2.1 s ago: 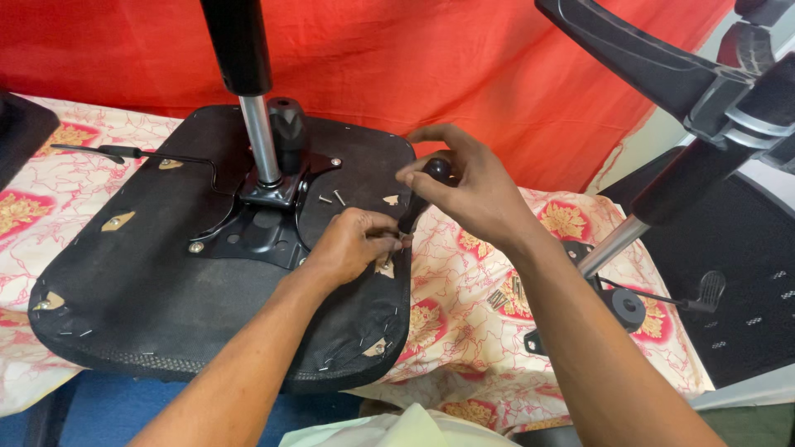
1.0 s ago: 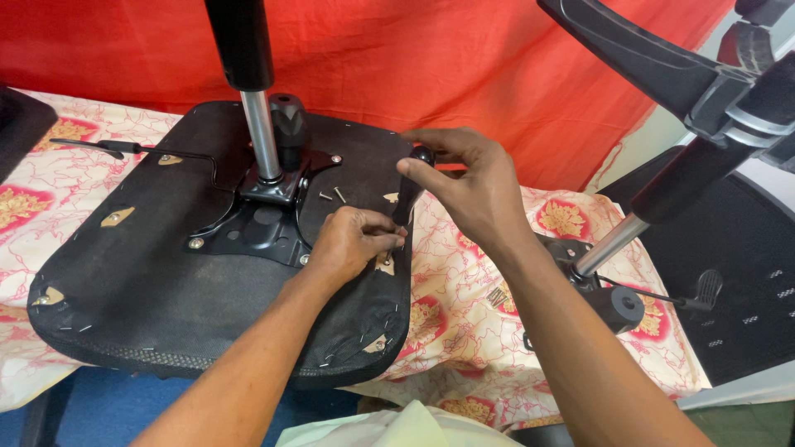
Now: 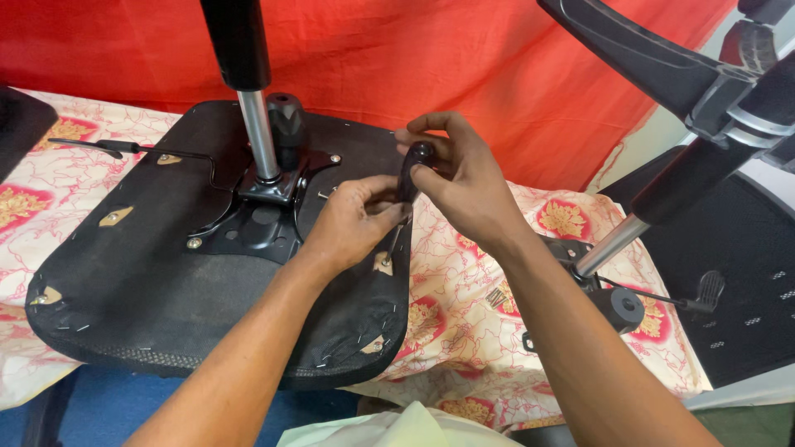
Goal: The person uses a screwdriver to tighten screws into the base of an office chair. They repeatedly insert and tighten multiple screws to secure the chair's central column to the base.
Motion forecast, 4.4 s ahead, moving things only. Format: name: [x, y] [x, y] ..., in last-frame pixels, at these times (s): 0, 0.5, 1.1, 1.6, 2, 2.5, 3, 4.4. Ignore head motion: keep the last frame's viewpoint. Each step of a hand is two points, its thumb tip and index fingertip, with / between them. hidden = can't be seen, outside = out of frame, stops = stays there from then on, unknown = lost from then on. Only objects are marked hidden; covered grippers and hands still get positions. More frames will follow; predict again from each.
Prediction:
right hand: [413, 167]/[411, 125] [399, 170]/[400, 126] [405, 175]/[410, 142] [413, 166]/[417, 134] [406, 170]/[403, 132] [409, 165]/[413, 136] [405, 166]/[406, 137] [405, 180]/[397, 154]

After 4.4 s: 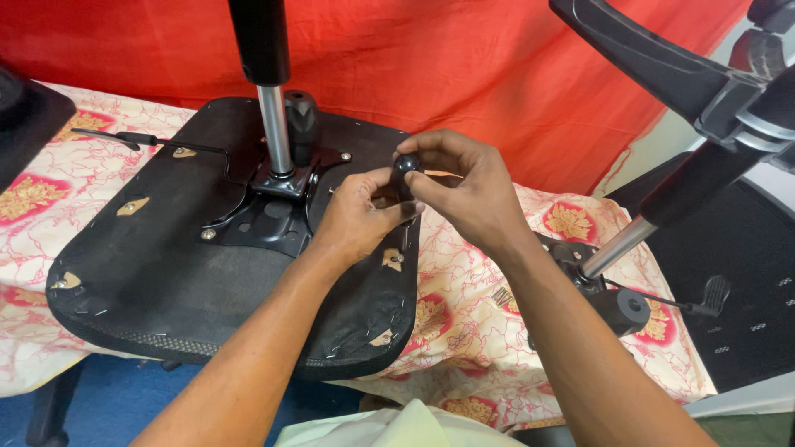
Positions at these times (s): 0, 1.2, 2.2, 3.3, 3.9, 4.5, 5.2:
black-handled screwdriver: [404, 186] [413, 185] [378, 178] [387, 177] [325, 168] [292, 168] [352, 183]
small silver screw: [396, 258] [398, 256] [398, 255] [393, 252] [375, 236] [344, 219] hidden
small silver screw: hidden [345, 190] hidden hidden hidden [356, 186] [403, 247]
left hand: [421, 209]/[423, 185] [391, 258]/[392, 253] [393, 205]/[392, 197] [395, 207]/[396, 193] [349, 196]/[350, 186] [323, 198]/[324, 189] [380, 211]/[381, 202]
right hand: [410, 175]/[402, 151] [427, 160]/[426, 137] [403, 252]/[405, 241] [404, 254]/[402, 247] [384, 237]/[387, 230] [353, 196]/[348, 169] [412, 238]/[409, 229]

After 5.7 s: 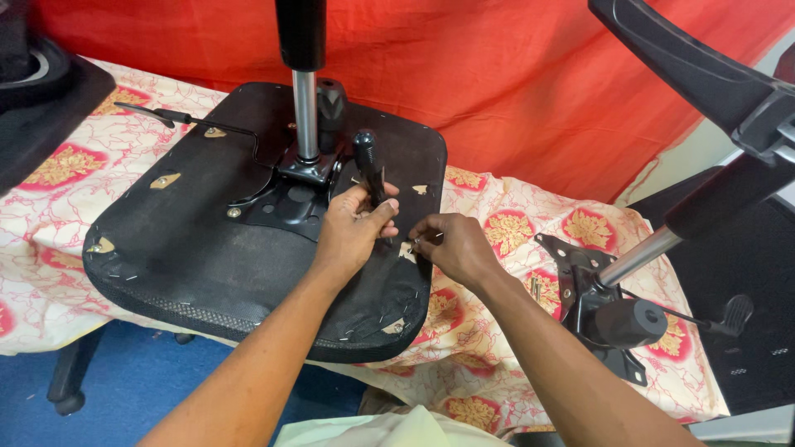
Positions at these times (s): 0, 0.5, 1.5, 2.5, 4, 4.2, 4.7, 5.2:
black-handled screwdriver: [371, 174] [371, 171] [372, 170] [372, 171] [374, 173] [377, 172] [381, 173] [420, 146]
left hand: [395, 204]/[397, 194] [394, 202]/[396, 193] [395, 202]/[395, 192] [396, 202]/[396, 192] [396, 205]/[397, 195] [397, 205]/[397, 195] [400, 205]/[401, 196] [429, 184]/[434, 178]
right hand: [416, 246]/[414, 238] [414, 246]/[412, 240] [407, 251]/[420, 243] [404, 251]/[423, 243] [404, 244]/[421, 243] [403, 251]/[419, 254] [408, 234]/[426, 246] [424, 173]/[433, 138]

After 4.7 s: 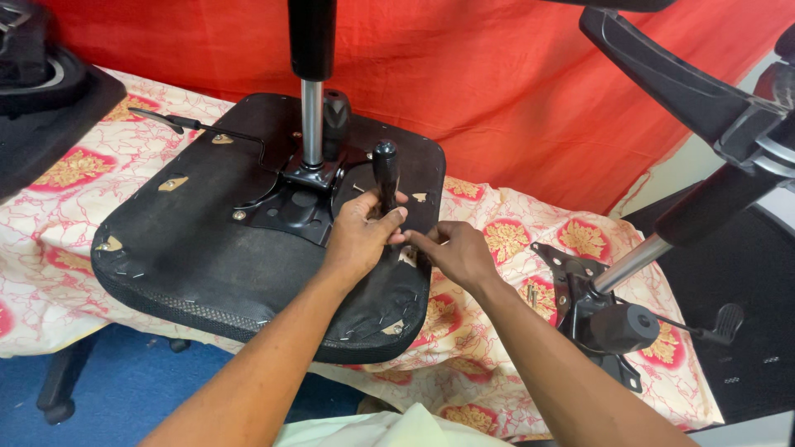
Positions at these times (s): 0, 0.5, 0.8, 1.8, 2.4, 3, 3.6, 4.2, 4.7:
black-handled screwdriver: [386, 181] [425, 155] [439, 169] [442, 177] [449, 164] [448, 174] [455, 175] [450, 176] [458, 175]
left hand: [404, 212]/[406, 203] [433, 192]/[438, 186] [444, 209]/[447, 205] [446, 220]/[434, 203] [456, 196]/[433, 169] [454, 205]/[429, 173] [452, 206]/[447, 179] [457, 207]/[439, 179] [454, 211]/[435, 177]
right hand: [412, 240]/[430, 253] [429, 181]/[437, 148] [440, 175]/[453, 127] [435, 181]/[454, 141] [434, 162]/[465, 142] [442, 169]/[443, 157] [463, 178]/[452, 147] [449, 180]/[442, 155] [464, 187]/[453, 149]

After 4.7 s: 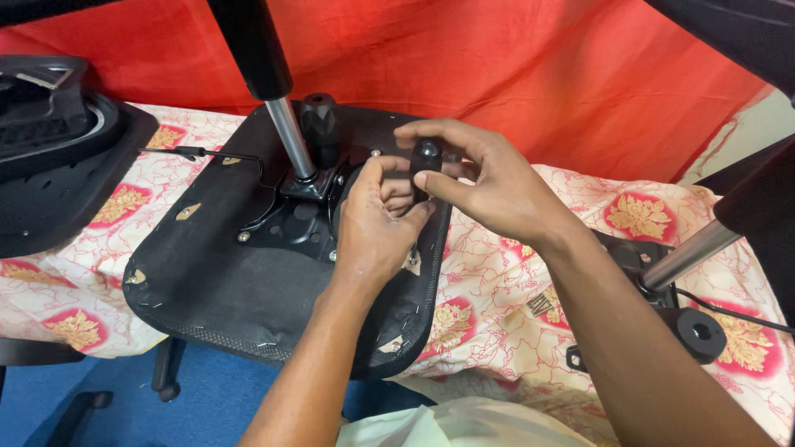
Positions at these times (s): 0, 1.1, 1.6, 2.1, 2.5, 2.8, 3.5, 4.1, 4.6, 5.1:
left hand: [432, 205]/[409, 170] [437, 203]/[415, 175] [429, 211]/[412, 175] [440, 208]/[418, 184] [450, 210]/[425, 178] [434, 199]/[427, 180] [439, 204]/[422, 181] [436, 209]/[414, 174] [438, 202]/[424, 174] [439, 199]/[423, 174]
right hand: [422, 184]/[407, 142] [410, 186]/[416, 156] [404, 192]/[420, 155] [420, 182]/[431, 149] [425, 176]/[433, 146] [433, 178]/[422, 142] [413, 181]/[425, 153] [437, 184]/[429, 140] [437, 180]/[430, 151] [440, 180]/[428, 150]

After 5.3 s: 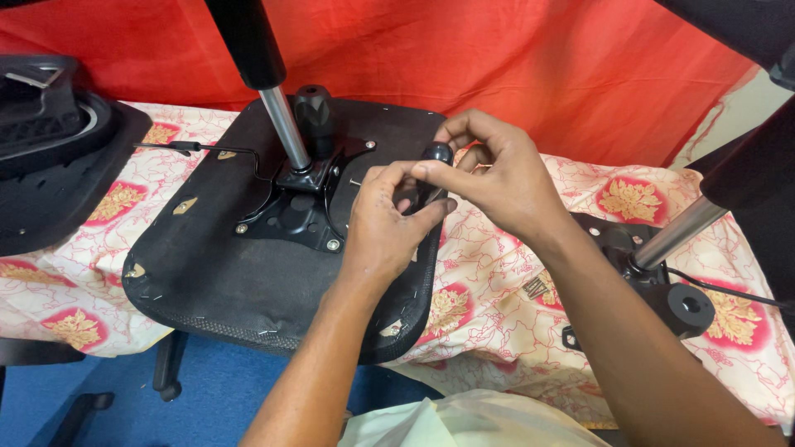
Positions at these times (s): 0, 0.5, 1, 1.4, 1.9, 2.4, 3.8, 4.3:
left hand: [445, 206]/[424, 172] [436, 204]/[421, 176] [434, 210]/[421, 187] [432, 209]/[421, 187] [437, 196]/[424, 165] [429, 197]/[420, 165] stops
right hand: [419, 169]/[431, 143] [421, 175]/[428, 151] [419, 186]/[419, 154] [414, 185]/[418, 157] [421, 181]/[419, 145] [428, 176]/[424, 136] [425, 179]/[419, 142] [429, 175]/[420, 135]

